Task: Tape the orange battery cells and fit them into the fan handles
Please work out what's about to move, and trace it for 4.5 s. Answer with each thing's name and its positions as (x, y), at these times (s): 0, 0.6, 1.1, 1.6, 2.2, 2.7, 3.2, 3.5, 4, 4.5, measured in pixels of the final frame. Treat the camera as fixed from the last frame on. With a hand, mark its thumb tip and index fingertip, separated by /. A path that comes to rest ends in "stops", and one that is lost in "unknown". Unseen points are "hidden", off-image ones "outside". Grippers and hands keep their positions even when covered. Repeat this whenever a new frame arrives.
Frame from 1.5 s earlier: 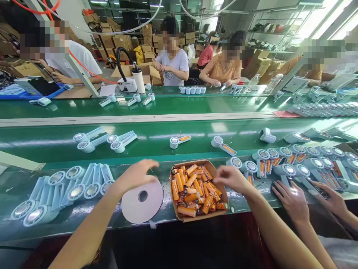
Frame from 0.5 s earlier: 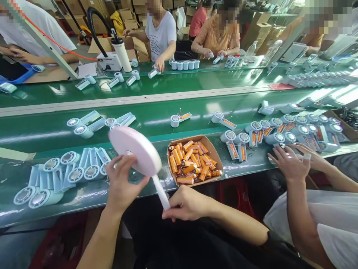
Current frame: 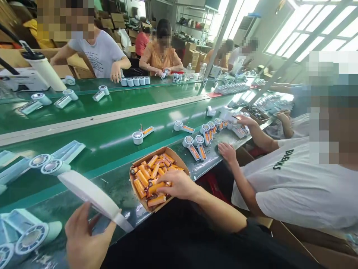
pale pink tape roll: (89, 194) (123, 191) (124, 194) (125, 197) (102, 209) stops
light blue fan housing: (63, 159) (63, 159) (63, 159) (63, 159) (63, 159) (121, 144) (136, 143) (135, 144) (135, 145) (139, 140)
orange battery cell: (162, 182) (153, 172) (155, 180) (158, 163) (170, 151) (179, 143) (145, 132) (142, 140) stops
left hand: (114, 208)/(93, 196) (124, 213)/(129, 196) unknown
right hand: (153, 189)/(155, 183) (160, 174)/(167, 170) (151, 191)/(154, 178) (150, 161)/(152, 156) (170, 156)/(172, 144) (172, 159)/(169, 145) (140, 136)/(137, 129) (142, 144)/(139, 140) (142, 149)/(142, 147) (146, 142)/(143, 140)

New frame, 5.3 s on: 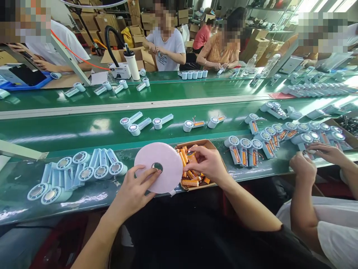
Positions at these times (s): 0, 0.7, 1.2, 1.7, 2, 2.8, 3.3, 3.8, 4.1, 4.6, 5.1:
pale pink tape roll: (158, 167) (151, 170) (153, 166) (153, 166) (153, 166) (153, 166) (153, 166) (146, 171) (146, 171) (150, 171) (147, 168)
light blue fan housing: (162, 121) (162, 121) (171, 116) (175, 125) (176, 124) (182, 124) (183, 124) (212, 120) stops
orange battery cell: (193, 159) (233, 119) (216, 135) (183, 120) (178, 124) (183, 124) (199, 124) (217, 123) stops
orange battery cell: hidden hidden hidden hidden hidden hidden hidden hidden (194, 150) (182, 160) (187, 161)
left hand: (152, 187)/(161, 171) (154, 193)/(156, 175) (171, 126)/(172, 126) (175, 126)/(172, 127) (178, 125)/(175, 123) (180, 122)/(180, 123) (182, 122)/(183, 121) (144, 192)/(145, 174) (151, 193)/(149, 173) (155, 190)/(156, 176) (158, 185)/(152, 172)
right hand: (179, 168)/(184, 156) (225, 126)/(229, 121) (214, 131)/(217, 123) (181, 124)/(179, 118) (179, 130)/(175, 125) (184, 129)/(182, 126) (185, 131)/(183, 128) (192, 153)/(187, 152) (189, 154)/(187, 149) (177, 163)/(175, 166) (180, 163)/(178, 171)

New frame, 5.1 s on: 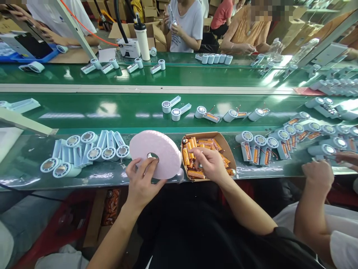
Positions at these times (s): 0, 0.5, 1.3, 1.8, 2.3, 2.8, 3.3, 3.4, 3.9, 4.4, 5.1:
pale pink tape roll: (155, 155) (147, 147) (168, 153) (170, 161) (159, 168) (159, 168) (159, 168) (159, 168) (159, 168) (152, 166) (132, 149)
light blue fan housing: (181, 111) (181, 111) (181, 111) (181, 111) (199, 106) (201, 116) (203, 115) (203, 115) (206, 114) (206, 115) (218, 116)
orange battery cell: (196, 152) (205, 152) (201, 153) (205, 142) (241, 137) (225, 120) (204, 117) (203, 117) hidden hidden (224, 120)
left hand: (163, 172)/(159, 159) (152, 164)/(150, 151) (161, 166)/(175, 158) (176, 178)/(176, 163) (192, 120)/(191, 117) (197, 119)/(195, 117) (200, 117)/(197, 115) (201, 117)/(198, 115) (187, 127)/(189, 124) (147, 190)/(153, 170) (149, 167)/(137, 153)
right hand: (189, 154)/(185, 161) (203, 154)/(198, 165) (200, 157)/(194, 143) (213, 138)/(215, 132) (245, 141)/(250, 136) (221, 122)/(220, 114) (201, 123)/(197, 119) (202, 124)/(197, 120) (204, 122)/(200, 120) (208, 118)/(206, 119) (194, 154)/(194, 150)

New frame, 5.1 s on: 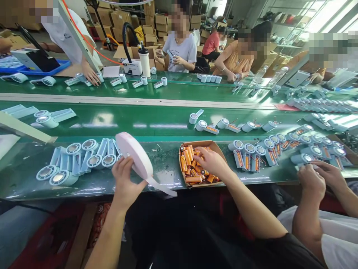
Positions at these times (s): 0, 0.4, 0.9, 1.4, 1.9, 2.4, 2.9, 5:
pale pink tape roll: (134, 155) (159, 158) (171, 166) (170, 163) (163, 165) (150, 157) (150, 157) (149, 162)
light blue fan housing: (195, 116) (195, 116) (195, 116) (195, 116) (195, 116) (214, 108) (200, 120) (203, 123)
orange battery cell: (198, 155) (210, 151) (214, 150) (200, 159) (278, 126) (263, 141) (261, 124) hidden
left hand: (149, 175)/(139, 159) (159, 178)/(159, 162) (163, 184)/(171, 168) (161, 178)/(174, 165) (169, 188)/(167, 167) (214, 117)/(210, 114) (187, 128)/(188, 129) (145, 183)/(153, 163)
right hand: (191, 162)/(191, 158) (204, 151)/(203, 142) (209, 150)/(203, 145) (193, 166)/(191, 165) (263, 131)/(257, 131) (251, 160)/(251, 155) (238, 140)/(237, 135) (199, 119)/(203, 123)

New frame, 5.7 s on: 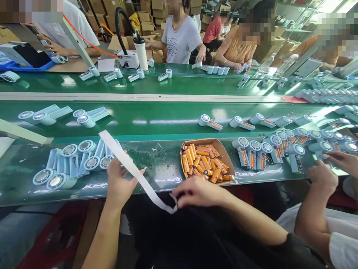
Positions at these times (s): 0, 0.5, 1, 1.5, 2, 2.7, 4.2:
pale pink tape roll: (119, 152) (154, 162) (157, 160) (161, 171) stops
light blue fan housing: (121, 153) (121, 153) (121, 153) (121, 153) (125, 151) (172, 126) (183, 127)
orange battery cell: hidden (188, 151) (192, 156) (218, 138) (254, 158) (207, 112) (187, 127)
left hand: (142, 169)/(128, 152) (152, 181)/(156, 165) (150, 178)/(164, 163) (146, 170)/(139, 155) (136, 159)/(132, 156) (168, 130)/(170, 130) (179, 121)/(181, 121)
right hand: (177, 197)/(173, 197) (186, 163)/(181, 162) (181, 164)/(181, 155) (220, 138)/(222, 132) (246, 159)/(249, 159) (195, 127)/(196, 115) (187, 131)/(186, 126)

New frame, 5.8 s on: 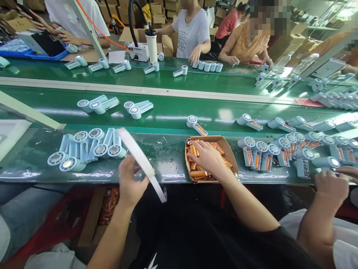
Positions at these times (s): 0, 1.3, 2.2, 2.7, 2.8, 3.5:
pale pink tape roll: (136, 152) (166, 153) (158, 160) stops
light blue fan housing: (115, 146) (115, 146) (120, 142) (185, 120) (186, 120) (191, 122)
orange battery cell: (194, 149) (194, 154) (241, 154) (210, 119) (206, 118) (195, 121)
left hand: (150, 170)/(140, 156) (155, 169)/(171, 158) (127, 148)/(121, 147) (179, 124)/(182, 124) (179, 125)/(182, 125) (189, 119)/(189, 120)
right hand: (186, 159)/(186, 151) (191, 159)/(188, 151) (241, 154)/(250, 156) (211, 119)/(214, 112) (204, 119)/(205, 113) (195, 124)/(192, 121)

